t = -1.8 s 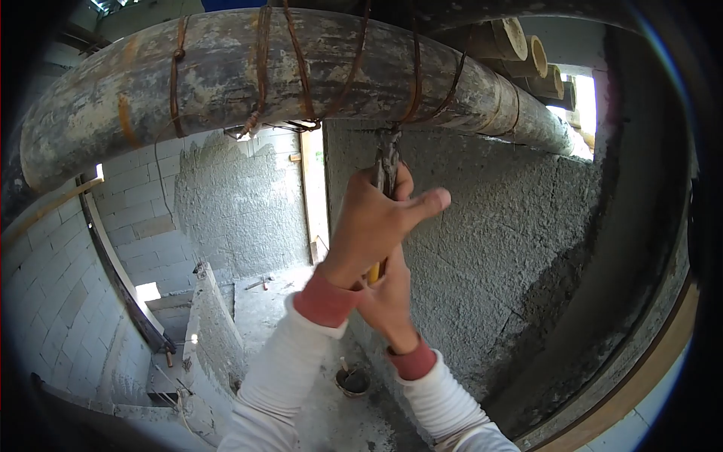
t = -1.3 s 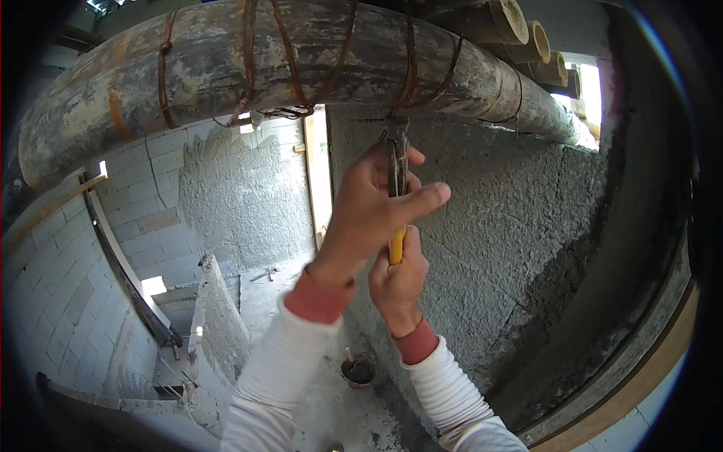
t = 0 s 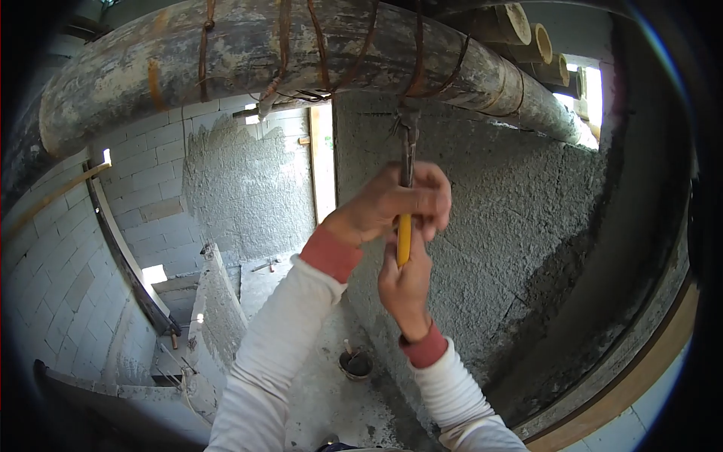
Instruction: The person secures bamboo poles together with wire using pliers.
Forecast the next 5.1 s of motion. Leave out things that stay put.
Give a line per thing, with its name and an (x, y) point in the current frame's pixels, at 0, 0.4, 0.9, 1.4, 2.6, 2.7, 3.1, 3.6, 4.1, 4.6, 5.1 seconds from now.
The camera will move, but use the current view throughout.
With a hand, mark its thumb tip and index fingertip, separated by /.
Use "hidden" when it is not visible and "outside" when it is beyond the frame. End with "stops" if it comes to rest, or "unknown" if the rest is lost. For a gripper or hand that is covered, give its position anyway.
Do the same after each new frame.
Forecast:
yellow-handled pliers: (407, 186) (395, 184) (401, 190) (402, 192) (404, 191) (402, 187) (394, 189) (392, 186) (408, 189) (399, 190) (397, 197)
left hand: (447, 194)/(429, 194) (447, 181)/(415, 189) (381, 119)/(378, 112) (371, 125)/(380, 124) (415, 153)/(377, 136) (417, 155)/(359, 116) (395, 110)/(371, 104) (376, 132)/(363, 106) (435, 171)/(426, 154) (435, 182)/(432, 189) (389, 131)/(391, 120)
right hand: (391, 240)/(395, 228) (356, 252)/(354, 240) (394, 232)/(373, 224) (394, 245)/(347, 237) (394, 253)/(372, 264) (382, 256)/(369, 269) (369, 260)/(362, 263) (373, 247)/(361, 251) (384, 274)/(398, 224) (411, 270)/(368, 259) (364, 223)/(368, 205)

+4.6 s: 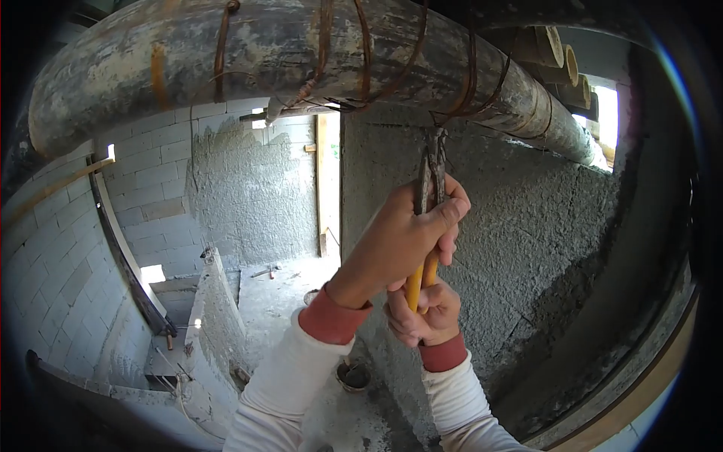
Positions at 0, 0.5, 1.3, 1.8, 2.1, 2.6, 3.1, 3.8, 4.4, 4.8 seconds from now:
yellow-handled pliers: (428, 215) (418, 219) (425, 204) (445, 202) (453, 197) (537, 262) (628, 101) (588, 49) (568, 43) hidden
left hand: (465, 208)/(460, 214) (423, 151)/(422, 138) (419, 115)/(439, 108) (417, 116)/(434, 109) (411, 116)/(425, 108) (405, 113)/(421, 109) (414, 118)/(428, 116) (417, 121)/(436, 126) (435, 154)/(459, 158) (447, 191)/(457, 196)
right hand: (431, 297)/(387, 284) (380, 243)/(385, 224) (406, 257)/(400, 228) (425, 258)/(440, 226) (454, 248)/(477, 206) (500, 327)/(493, 273) (630, 127)/(627, 102) (591, 55)/(583, 25) (456, 128)/(454, 133) (450, 126)/(447, 128)

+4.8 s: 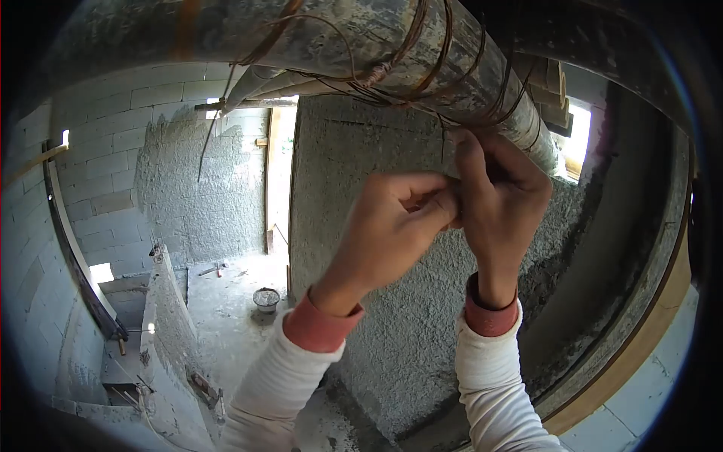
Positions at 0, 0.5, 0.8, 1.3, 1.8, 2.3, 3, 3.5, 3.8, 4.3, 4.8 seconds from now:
rusty tie wire: (470, 125) (472, 125) (472, 125) (480, 123) (493, 128) (473, 131) (492, 133) (498, 134) (497, 147) (508, 139) (519, 153)
left hand: (453, 198)/(458, 203) (437, 155)/(440, 159) (429, 151)/(432, 157) (435, 124)/(454, 127) (433, 134)/(439, 138) (427, 135)/(422, 131) (426, 136)/(417, 133) (427, 138)/(422, 136) (427, 136)/(422, 131) (430, 136)/(422, 128) (449, 136)/(440, 138)
right hand: (466, 136)/(460, 137) (463, 141)/(455, 141) (455, 133)/(455, 142) (467, 133)/(464, 148) (535, 130)/(519, 148) (583, 96)/(533, 108) (589, 117)/(574, 116) (602, 80)/(594, 96) (603, 130)/(594, 157) (610, 91)/(593, 83) (606, 109)/(599, 109)

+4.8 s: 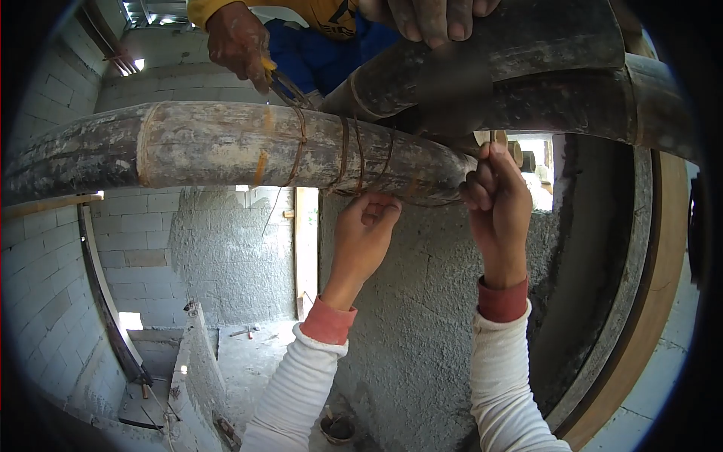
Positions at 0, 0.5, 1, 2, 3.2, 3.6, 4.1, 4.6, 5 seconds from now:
rusty tie wire: (438, 205) (437, 207) (433, 208) (440, 208) (439, 211) (436, 211) (439, 206) (439, 216) (440, 233)
left hand: (396, 204)/(394, 206) (403, 206)/(406, 208) (391, 203)/(401, 207) (393, 202)/(399, 207) (394, 204)/(400, 207) (392, 208)/(397, 212) (388, 200)/(393, 203) (381, 200)/(385, 203) (383, 197)/(384, 204)
right hand: (500, 150)/(488, 154) (499, 155)/(486, 157) (498, 154)/(483, 158) (498, 156)/(484, 159) (498, 157)/(483, 163) (496, 142)/(474, 147) (496, 125)/(497, 146) (505, 139)/(505, 159) (509, 162)/(504, 187)

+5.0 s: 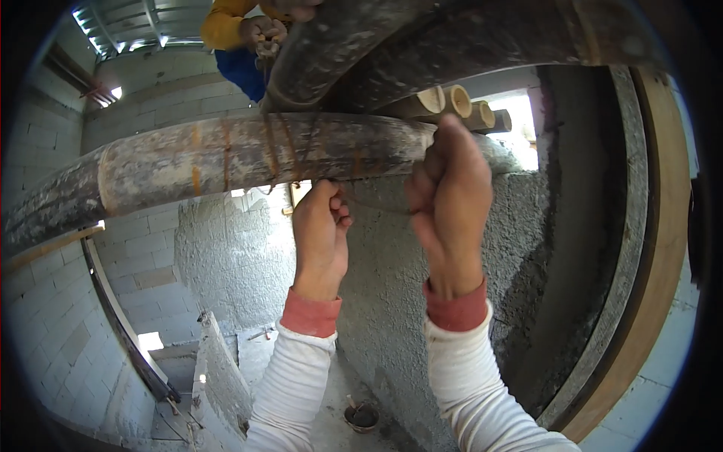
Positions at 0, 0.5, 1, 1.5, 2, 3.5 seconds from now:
rusty tie wire: (390, 210) (394, 259) (383, 286) (382, 286) (381, 287) (400, 273)
left hand: (333, 182)/(335, 189) (335, 191)/(336, 198) (332, 195)/(344, 193) (318, 196)/(332, 196) (322, 198)/(337, 201) (312, 207)/(327, 200)
right hand: (451, 120)/(447, 149) (458, 217)/(444, 242) (425, 290)/(410, 296) (390, 304)/(374, 319) (391, 199)/(390, 189) (356, 185)/(352, 182)

